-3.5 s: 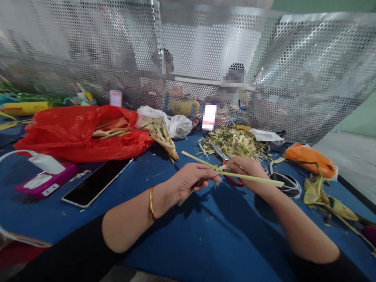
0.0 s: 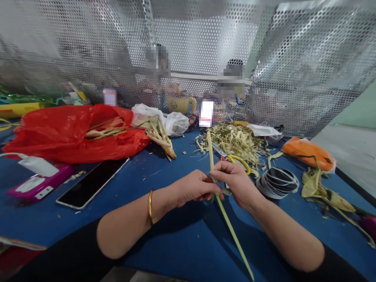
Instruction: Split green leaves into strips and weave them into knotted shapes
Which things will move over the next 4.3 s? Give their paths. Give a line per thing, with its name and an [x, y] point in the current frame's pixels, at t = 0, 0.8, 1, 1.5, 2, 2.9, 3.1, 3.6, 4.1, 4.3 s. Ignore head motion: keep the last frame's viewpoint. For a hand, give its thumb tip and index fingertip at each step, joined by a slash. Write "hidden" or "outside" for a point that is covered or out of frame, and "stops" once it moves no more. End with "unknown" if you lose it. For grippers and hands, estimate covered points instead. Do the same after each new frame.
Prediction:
crossed green leaf strips: [214, 185] [211, 171] [209, 169] [208, 167] [207, 163] [206, 174] [213, 191] [211, 176] [197, 165] [202, 168]
left hand: [224, 190]/[224, 200] [214, 165]/[212, 171] [213, 164]/[211, 170] [215, 171]/[214, 170] [210, 163]/[209, 167] [215, 169]/[213, 179] [223, 191]/[219, 202] [214, 169]/[213, 186] [199, 157]/[203, 163] [204, 158]/[211, 165]
right hand: [209, 173]/[215, 176] [214, 174]/[222, 181] [215, 176]/[220, 183] [204, 186]/[204, 185] [214, 172]/[212, 166] [222, 164]/[224, 174] [216, 165]/[214, 169] [219, 180]/[218, 184] [203, 192]/[199, 186] [197, 198]/[191, 192]

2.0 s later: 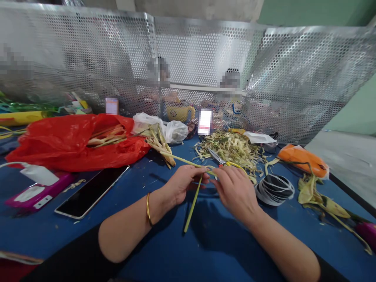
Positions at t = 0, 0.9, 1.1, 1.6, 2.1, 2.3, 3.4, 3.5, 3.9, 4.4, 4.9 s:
crossed green leaf strips: [206, 171] [205, 181] [212, 198] [210, 183] [197, 172] [202, 175] [209, 174] [209, 173] [203, 173] [216, 180] [211, 177]
left hand: [209, 170]/[208, 174] [214, 176]/[212, 186] [222, 197]/[218, 209] [213, 176]/[212, 193] [198, 165]/[203, 170] [203, 165]/[210, 172] [218, 177]/[217, 177] [217, 175]/[216, 175] [212, 172]/[205, 167] [218, 182]/[219, 183] [216, 178]/[213, 177]
right hand: [213, 179]/[211, 174] [220, 171]/[223, 181] [215, 172]/[213, 177] [218, 187]/[217, 191] [203, 199]/[199, 193] [197, 205]/[191, 200] [216, 170]/[218, 176] [214, 172]/[215, 177] [209, 188]/[200, 188] [219, 175]/[221, 181] [215, 173]/[219, 181]

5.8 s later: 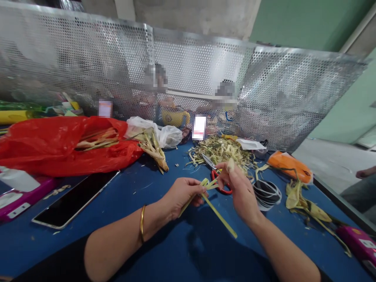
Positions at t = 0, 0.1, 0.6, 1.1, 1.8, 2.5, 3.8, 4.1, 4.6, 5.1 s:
crossed green leaf strips: [206, 186] [206, 185] [204, 182] [205, 182] [214, 208] [207, 186] [201, 179] [197, 174] [199, 177] [203, 190]
left hand: [211, 189]/[206, 191] [211, 189]/[206, 190] [204, 183]/[199, 179] [205, 186]/[201, 181] [219, 210]/[217, 216] [213, 190]/[210, 197] [207, 180]/[205, 180] [201, 172]/[202, 174] [204, 177]/[203, 179] [213, 191]/[209, 195]
right hand: [230, 168]/[217, 168] [229, 168]/[214, 168] [214, 180]/[215, 186] [208, 183]/[211, 185] [216, 172]/[220, 181] [226, 168]/[223, 163] [188, 219]/[189, 225] [203, 193]/[199, 184] [208, 184]/[211, 196] [214, 176]/[212, 183]

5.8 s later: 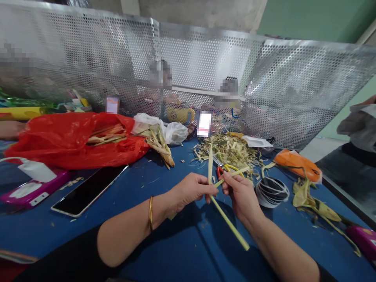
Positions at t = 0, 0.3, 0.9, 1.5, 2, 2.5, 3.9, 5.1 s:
crossed green leaf strips: [211, 190] [210, 188] [213, 191] [217, 200] [214, 196] [210, 180] [208, 174] [215, 194]
left hand: [221, 191]/[214, 196] [222, 190]/[215, 196] [220, 186]/[212, 201] [227, 198]/[224, 210] [225, 197]/[219, 206] [217, 179]/[209, 186] [212, 172]/[210, 177] [226, 197]/[217, 204]
right hand: [222, 172]/[221, 179] [226, 169]/[225, 178] [227, 170]/[224, 168] [219, 175]/[218, 185] [221, 177]/[221, 179] [217, 192]/[222, 201] [219, 182]/[220, 182] [220, 177]/[219, 183]

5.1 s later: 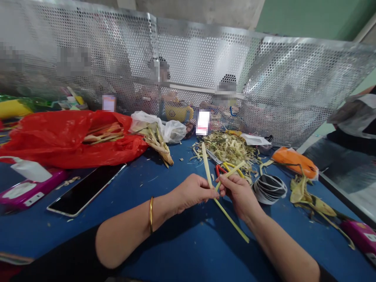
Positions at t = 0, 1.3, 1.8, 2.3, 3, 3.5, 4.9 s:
crossed green leaf strips: [214, 192] [213, 189] [209, 178] [208, 178] [220, 175] [215, 184] [208, 184]
left hand: [224, 194]/[215, 201] [222, 183]/[216, 196] [211, 173]/[214, 176] [212, 175]/[212, 181] [207, 166]/[207, 178] [217, 182]/[218, 189] [217, 182]/[214, 187]
right hand: [218, 175]/[217, 181] [222, 182]/[222, 185] [215, 183]/[211, 183] [210, 186]/[208, 193] [231, 169]/[228, 173] [224, 177]/[222, 180] [222, 180]/[219, 173]

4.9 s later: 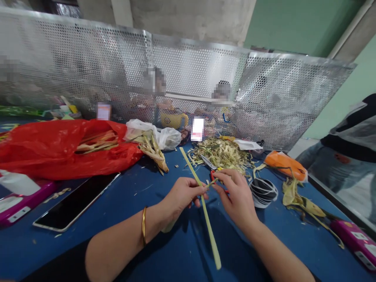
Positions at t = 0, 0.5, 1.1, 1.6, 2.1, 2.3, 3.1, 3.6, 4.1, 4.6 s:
crossed green leaf strips: [203, 190] [210, 216] [199, 187] [193, 182] [199, 188] [205, 188] [197, 181] [210, 190] [204, 184] [207, 188]
left hand: [211, 187]/[208, 192] [220, 213]/[214, 227] [203, 176]/[208, 186] [194, 174]/[201, 177] unknown
right hand: [216, 185]/[212, 178] [206, 190]/[207, 195] [206, 201]/[203, 204] [202, 204]/[197, 197] [204, 200]/[198, 201] [212, 184]/[211, 189] [208, 195]/[202, 194] [216, 186]/[214, 190] [215, 187]/[216, 192] [225, 178]/[219, 182]

